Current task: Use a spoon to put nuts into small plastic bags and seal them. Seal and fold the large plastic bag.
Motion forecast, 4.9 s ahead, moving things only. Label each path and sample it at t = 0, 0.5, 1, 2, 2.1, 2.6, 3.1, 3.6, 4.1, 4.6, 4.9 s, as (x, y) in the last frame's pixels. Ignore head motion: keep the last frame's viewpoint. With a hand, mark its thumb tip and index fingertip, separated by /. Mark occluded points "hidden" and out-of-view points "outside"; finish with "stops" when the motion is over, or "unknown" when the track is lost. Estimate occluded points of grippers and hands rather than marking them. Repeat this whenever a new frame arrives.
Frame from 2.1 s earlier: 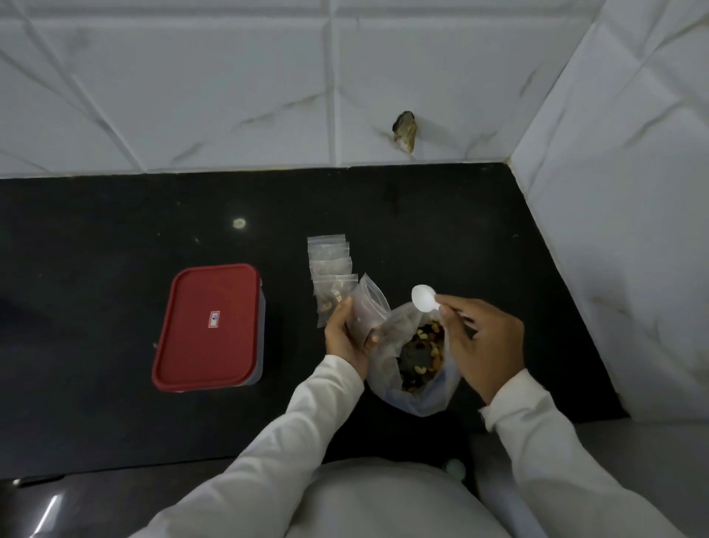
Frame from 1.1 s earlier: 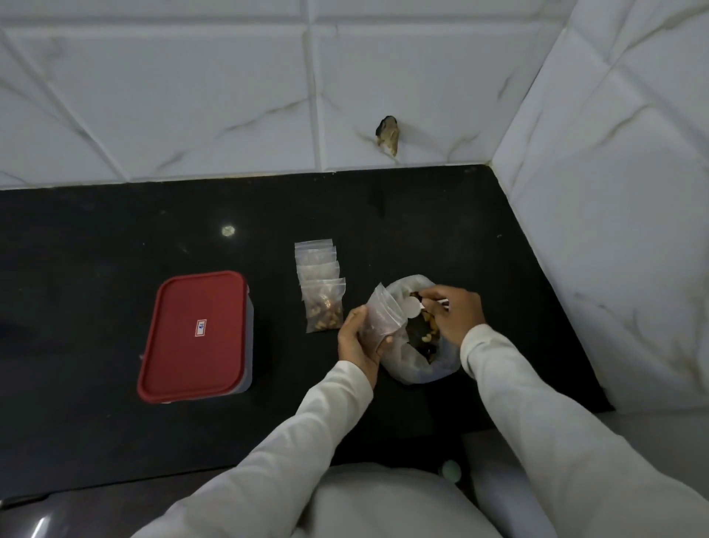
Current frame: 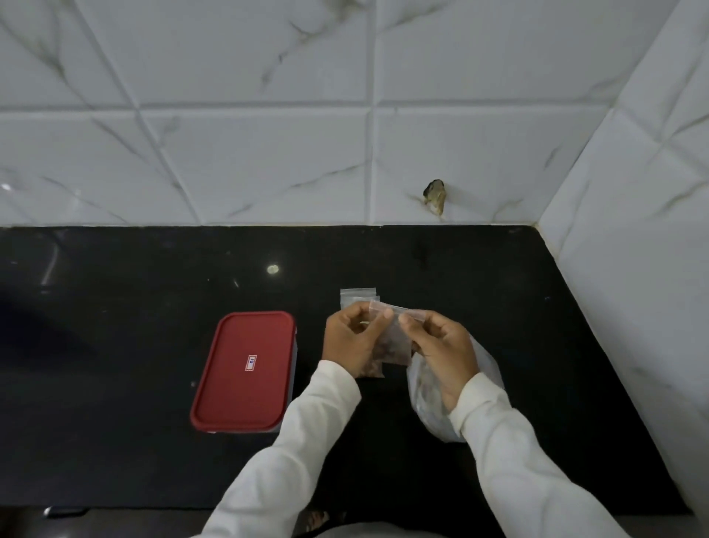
white plastic spoon: hidden hidden hidden (456, 376) (456, 376) (456, 372) (456, 369) (451, 351) (333, 388) stops
small clear zip bag of nuts: (390, 335) (385, 343) (384, 349) (369, 362) stops
left hand: (390, 312)/(389, 314) (380, 321)/(381, 324) (368, 325)/(376, 331) (352, 359)/(350, 353) (350, 357)/(348, 351) (372, 362)/(360, 345) (463, 379)/(457, 372) (432, 372)/(441, 356) (328, 411)/(333, 390) (331, 413)/(331, 391) (331, 413)/(325, 391)
right hand: (400, 317)/(397, 317) (388, 320)/(386, 323) (397, 321)/(390, 328) (382, 350)/(383, 345) (380, 351)/(382, 346) (422, 366)/(435, 352) (464, 402)/(470, 389) (454, 371)/(452, 365) (338, 407)/(335, 399) stops

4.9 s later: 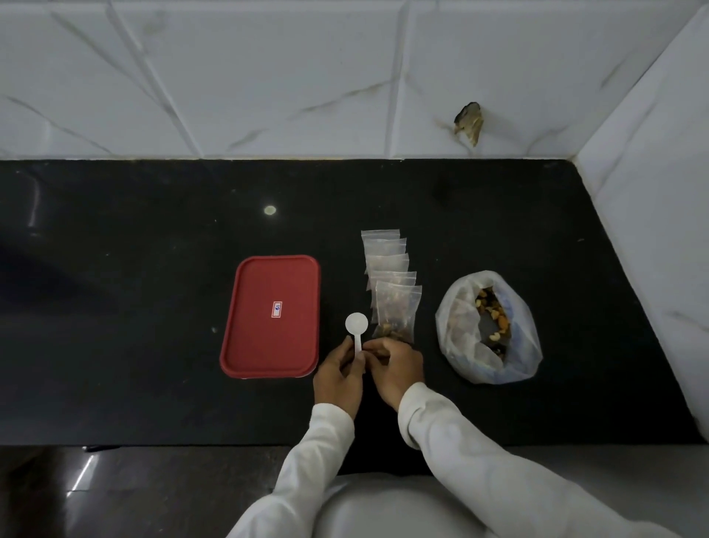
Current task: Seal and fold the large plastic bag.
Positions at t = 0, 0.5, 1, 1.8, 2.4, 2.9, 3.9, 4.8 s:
large blue-zip plastic bag of nuts: (489, 328) (489, 328) (490, 330) (494, 331) (514, 299) (514, 296) (528, 282) (550, 267)
left hand: (360, 358)/(352, 337) (449, 318)/(458, 309) (484, 288)/(469, 268) (466, 270)/(459, 273) (449, 275)/(448, 273) (461, 270)/(464, 261) (466, 250)/(481, 237) (497, 233)/(513, 219)
right hand: (366, 353)/(362, 348) (499, 327)/(496, 323) (519, 350)/(515, 346) (532, 348)/(520, 344) (556, 299)/(552, 280) (562, 284)/(557, 290) (571, 269)/(566, 266) (596, 239)/(608, 253)

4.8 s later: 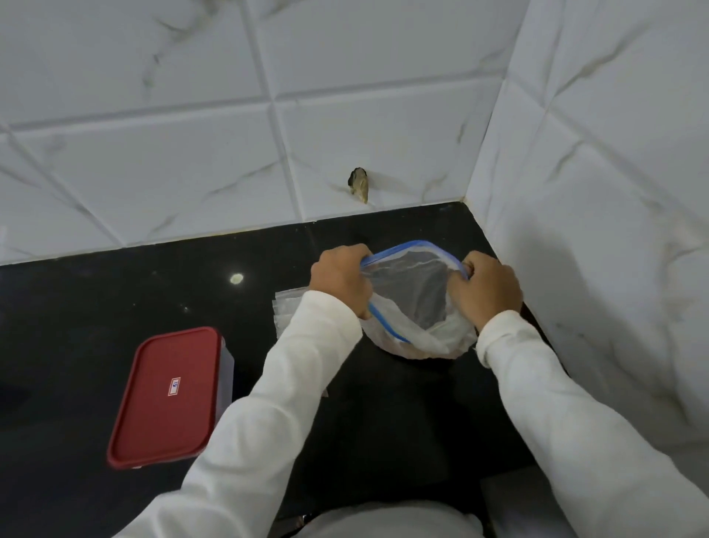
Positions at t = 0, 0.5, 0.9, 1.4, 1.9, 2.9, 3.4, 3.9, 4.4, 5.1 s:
large blue-zip plastic bag of nuts: (415, 303) (403, 310) (411, 287) (397, 292) (411, 289) (412, 293) (412, 290) (415, 303) stops
left hand: (358, 280)/(371, 266) (318, 263)/(339, 245) (339, 264)/(364, 241) (332, 266)/(337, 255) (344, 282)/(358, 255) (331, 278)/(345, 265) (348, 273)/(359, 261) (329, 264)/(337, 248) (405, 270)/(398, 282) (401, 258)/(422, 251)
right hand: (454, 271)/(463, 282) (457, 285)/(436, 284) (476, 268)/(473, 259) (449, 287)/(448, 285) (477, 253)/(471, 244) (468, 279)/(464, 265) (475, 272)/(471, 262) (487, 269)/(482, 269) (458, 263)/(456, 258) (452, 257)/(449, 249)

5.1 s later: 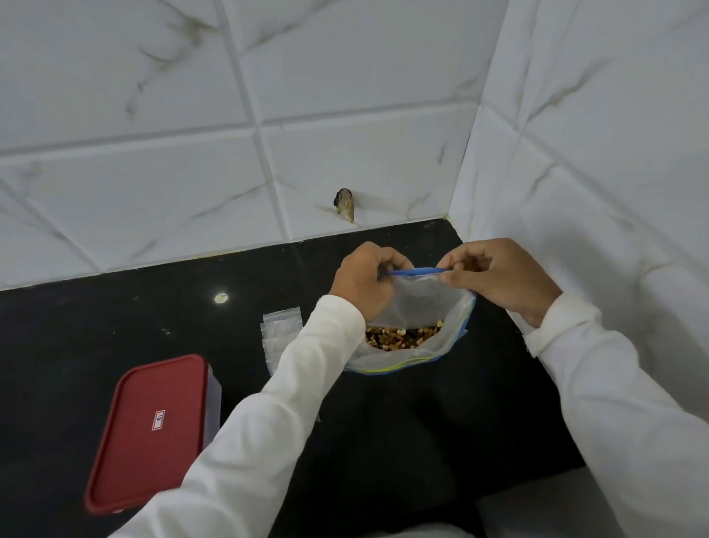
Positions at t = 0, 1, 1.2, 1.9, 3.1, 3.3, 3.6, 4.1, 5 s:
large blue-zip plastic bag of nuts: (410, 323) (417, 304) (409, 307) (403, 309) (411, 315) (412, 312) (412, 311) (398, 302) (396, 303)
left hand: (390, 280)/(410, 272) (362, 285)/(384, 253) (334, 283)/(339, 274) (322, 279)/(338, 269) (360, 263)/(358, 261) (356, 264)/(349, 254) (341, 263)/(340, 251) (318, 253)/(317, 245) (332, 256)/(315, 230)
right hand: (439, 277)/(436, 270) (457, 253)/(478, 256) (467, 255)/(482, 256) (486, 248)/(483, 239) (429, 273)/(430, 249) (430, 257)/(424, 250) (432, 247)/(427, 251) (465, 247)/(462, 239) (459, 246)/(457, 244)

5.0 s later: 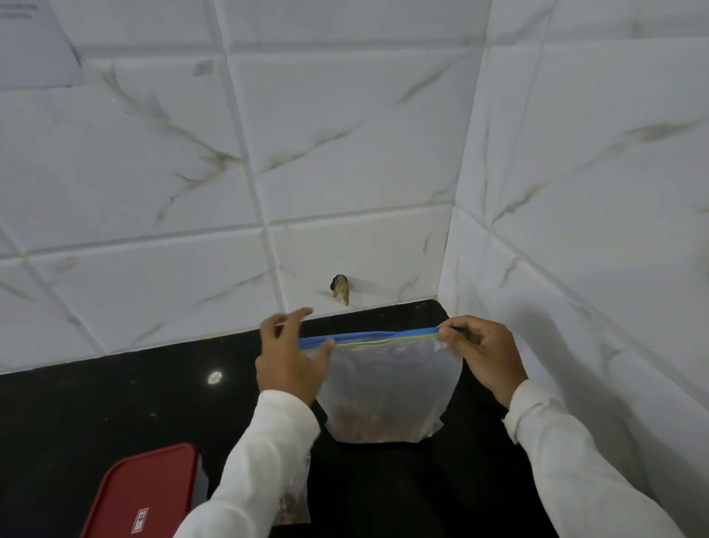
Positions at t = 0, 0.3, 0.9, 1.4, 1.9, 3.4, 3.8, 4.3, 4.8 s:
large blue-zip plastic bag of nuts: (385, 386) (401, 391) (398, 389) (389, 387) (396, 384) (384, 378) (383, 382) (382, 391) (390, 398)
left hand: (325, 341)/(311, 317) (408, 367)/(413, 336) (427, 331)/(423, 319) (410, 332)/(407, 325) (420, 325)/(413, 313) (326, 335)/(321, 339) (321, 332)/(317, 343) (317, 344)/(319, 343) (373, 359)/(373, 360)
right hand: (441, 331)/(439, 329) (432, 332)/(437, 322) (437, 329)/(437, 319) (433, 322)/(436, 318) (427, 320)/(441, 308) (451, 319)/(462, 313) (454, 321)/(457, 317) (420, 351)/(422, 346) (428, 344)/(436, 361)

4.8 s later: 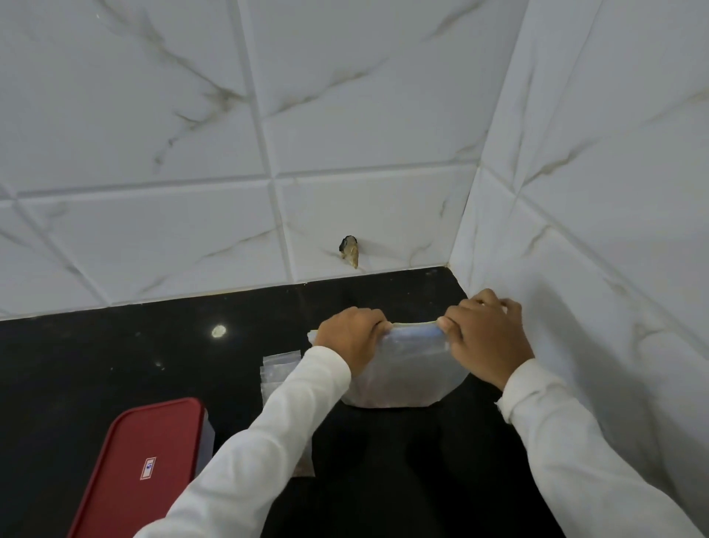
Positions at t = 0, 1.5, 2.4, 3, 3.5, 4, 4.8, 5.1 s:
large blue-zip plastic bag of nuts: (401, 365) (394, 401) (401, 417) (403, 419) (401, 419) (400, 418) (394, 410) (393, 404)
left hand: (385, 326)/(385, 326) (366, 434)/(376, 413) (376, 450)/(379, 436) (378, 462)/(385, 444) (394, 440)/(393, 417) (390, 429)/(387, 423) (383, 404)/(381, 398) (386, 439)/(385, 399)
right hand: (445, 313)/(452, 331) (408, 426)/(415, 411) (422, 451)/(415, 441) (424, 460)/(419, 453) (415, 447)/(402, 419) (416, 452)/(396, 425) (404, 429)/(400, 396) (408, 446)/(397, 404)

